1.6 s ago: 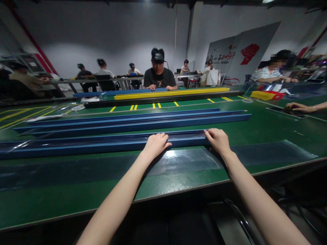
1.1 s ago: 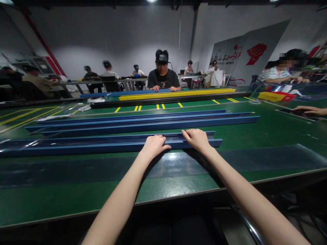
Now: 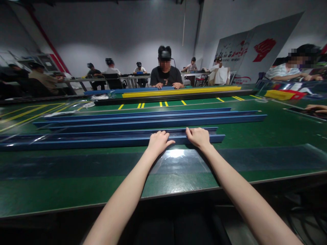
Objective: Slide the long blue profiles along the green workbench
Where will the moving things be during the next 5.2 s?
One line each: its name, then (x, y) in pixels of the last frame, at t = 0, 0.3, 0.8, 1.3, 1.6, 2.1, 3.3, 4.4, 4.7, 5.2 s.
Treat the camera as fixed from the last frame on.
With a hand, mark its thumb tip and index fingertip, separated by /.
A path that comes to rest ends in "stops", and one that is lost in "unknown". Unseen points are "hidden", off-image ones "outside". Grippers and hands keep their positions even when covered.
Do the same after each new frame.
long blue channel profile: (101, 140) (103, 140) (110, 140) stops
right hand: (187, 129)/(190, 135) (191, 128)/(193, 134) (202, 127)/(201, 133) (192, 131)/(195, 138) (190, 132)/(191, 138) (188, 136)/(187, 137) (185, 139)/(187, 137) (181, 141)/(183, 138) (181, 140)/(183, 139) (181, 140)/(186, 140)

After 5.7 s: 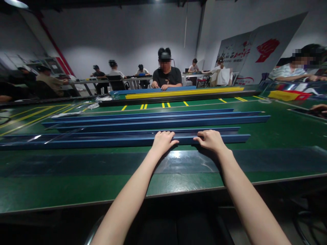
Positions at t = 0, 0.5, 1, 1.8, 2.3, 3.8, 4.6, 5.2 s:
long blue channel profile: (121, 139) (123, 139) (123, 139) (131, 139) stops
right hand: (194, 137)/(198, 139) (196, 136)/(199, 138) (183, 140)/(189, 140) (192, 139)/(198, 139) (191, 139)/(194, 139) (189, 140)/(188, 136) stops

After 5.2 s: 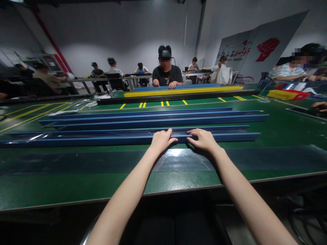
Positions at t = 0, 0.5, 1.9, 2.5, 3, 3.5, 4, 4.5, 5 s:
long blue channel profile: (129, 137) (129, 137) (131, 137) (141, 137) (141, 137) (141, 137) (149, 137) stops
right hand: (188, 138)/(187, 136) (187, 138)/(187, 136) (187, 136)/(188, 137) (196, 136)/(198, 137) (189, 137)/(192, 136) (183, 137)/(187, 137) (191, 136)/(195, 137) (194, 136)/(196, 136) (187, 137)/(191, 136)

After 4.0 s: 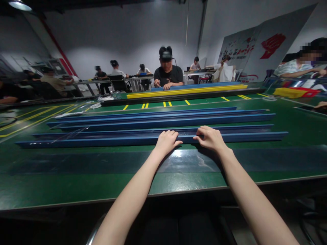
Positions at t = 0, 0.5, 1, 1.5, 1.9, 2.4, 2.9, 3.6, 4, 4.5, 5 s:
right hand: (194, 136)/(198, 137) (198, 137)/(200, 137) (191, 138)/(195, 137) (193, 136)/(198, 137) (193, 137)/(197, 138) (192, 138)/(193, 137) (192, 138)/(192, 135) (192, 138)/(191, 135) (192, 138)/(192, 135) stops

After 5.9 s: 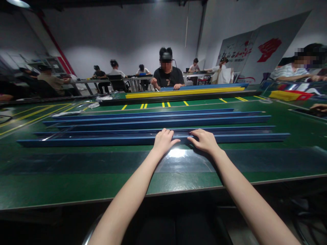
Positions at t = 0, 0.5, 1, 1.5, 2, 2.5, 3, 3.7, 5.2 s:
long blue channel profile: (153, 137) (153, 138) (158, 137) (165, 137) (170, 137) (168, 137) (166, 137) (173, 137) (174, 137)
right hand: (188, 138)/(189, 136) (186, 138)/(188, 138) (190, 137)/(193, 138) (195, 136)/(198, 138) (201, 136)/(203, 137) (194, 138)/(199, 138) (186, 138)/(190, 138) (192, 138)/(195, 138) (189, 140)/(189, 136)

